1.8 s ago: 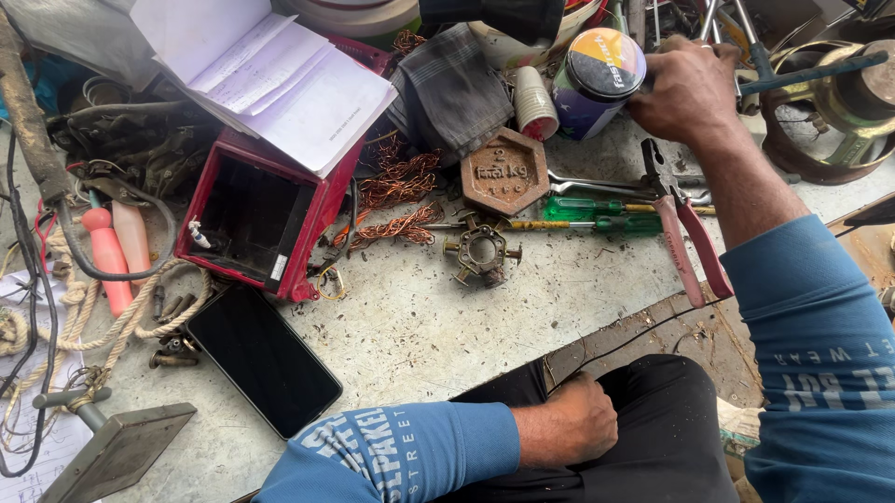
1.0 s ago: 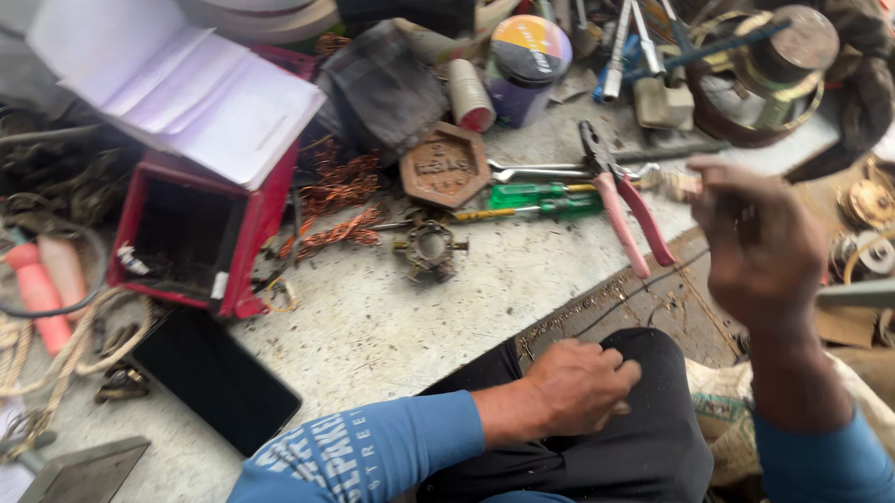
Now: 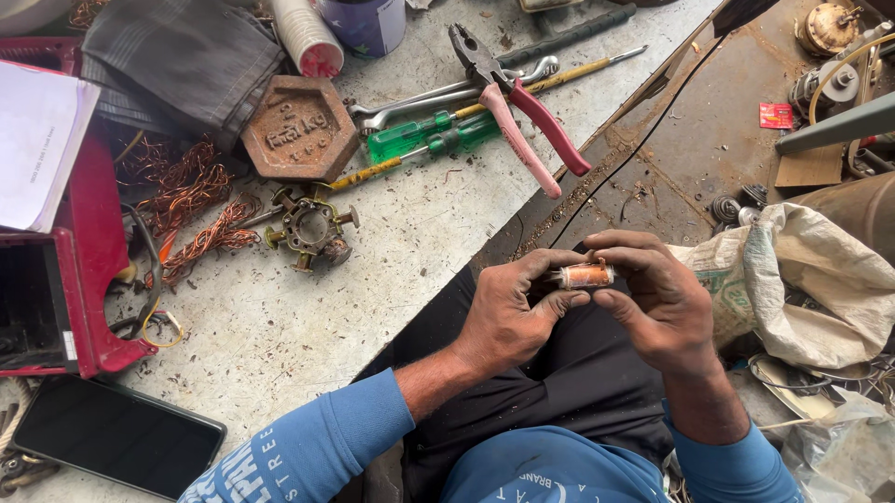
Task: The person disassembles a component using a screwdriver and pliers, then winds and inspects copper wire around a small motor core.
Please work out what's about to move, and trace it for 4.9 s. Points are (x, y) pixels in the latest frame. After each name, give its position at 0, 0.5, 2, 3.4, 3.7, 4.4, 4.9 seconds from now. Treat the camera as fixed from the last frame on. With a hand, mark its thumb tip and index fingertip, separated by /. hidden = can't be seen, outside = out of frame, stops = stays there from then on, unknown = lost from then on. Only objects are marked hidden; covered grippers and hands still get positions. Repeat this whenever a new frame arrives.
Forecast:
small copper wire coil on white bobbin: (586, 277) (589, 281) (579, 273) (579, 284) (574, 274) (577, 279) (557, 242)
left hand: (584, 298)/(586, 261) (586, 302)/(586, 268) (578, 296)/(578, 265) (590, 308)/(558, 291) (583, 292)/(564, 287) (578, 299)/(594, 293) (562, 273)/(562, 247)
right hand: (600, 295)/(604, 255) (603, 301)/(605, 260) (594, 294)/(614, 250) (593, 298)/(593, 267) (590, 308)/(592, 264) (604, 276)/(587, 258) (592, 233)/(585, 219)

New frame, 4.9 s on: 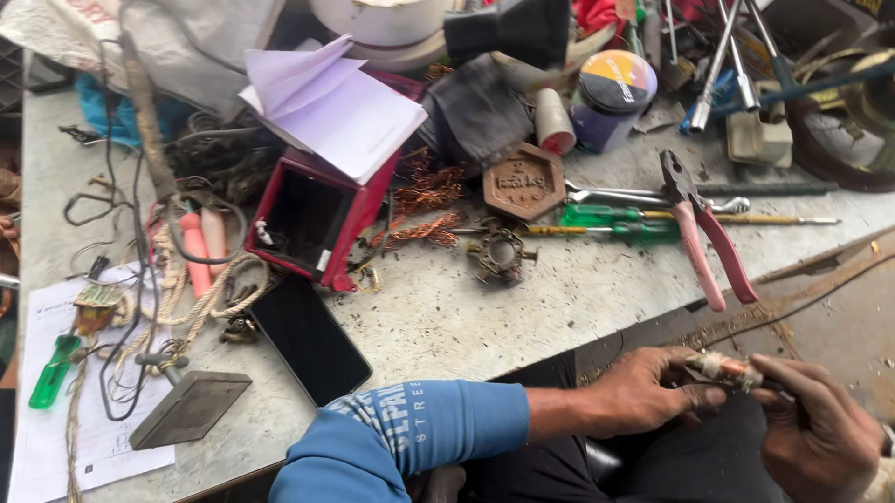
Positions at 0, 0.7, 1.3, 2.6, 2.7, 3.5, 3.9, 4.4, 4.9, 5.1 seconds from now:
small copper wire coil on white bobbin: (726, 370) (690, 164) hidden hidden (680, 145) stops
bent silver metal bracket: (660, 116) (660, 116) hidden hidden hidden (703, 125) (749, 108) (811, 376) (812, 398) (805, 399)
left hand: (721, 400)/(722, 380) (668, 449)/(658, 439) (665, 469)/(668, 457) (661, 465)/(651, 449) (659, 464)/(650, 449) (655, 457)/(637, 444) (666, 461)/(653, 440) (782, 437)/(776, 357) (766, 408)/(776, 378) (763, 400)/(760, 392)
right hand: (769, 377)/(769, 360) (706, 156)/(706, 136) (677, 134)/(709, 141) (698, 143)/(718, 116) (716, 141)/(740, 107) (716, 127)/(713, 100) (754, 108)/(758, 96) (847, 386)/(871, 353) (819, 431)/(841, 390) (816, 432)/(833, 395)

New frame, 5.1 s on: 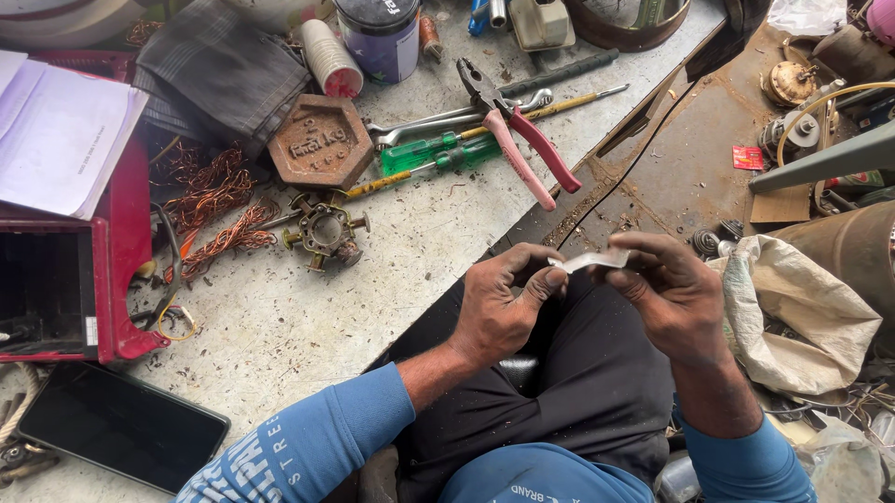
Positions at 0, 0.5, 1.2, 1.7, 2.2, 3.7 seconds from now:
bent silver metal bracket: (590, 260) (584, 262) (590, 179) (511, 101) (425, 16) hidden
left hand: (563, 275)/(563, 266) (546, 262)/(560, 286) (580, 323)/(573, 308) (540, 358)/(543, 343) (556, 361)/(549, 343) (521, 367)/(539, 335)
right hand: (614, 278)/(617, 239) (618, 274)/(605, 242) (610, 194)/(601, 182) (507, 13)/outside (604, 163)/(622, 123) unknown

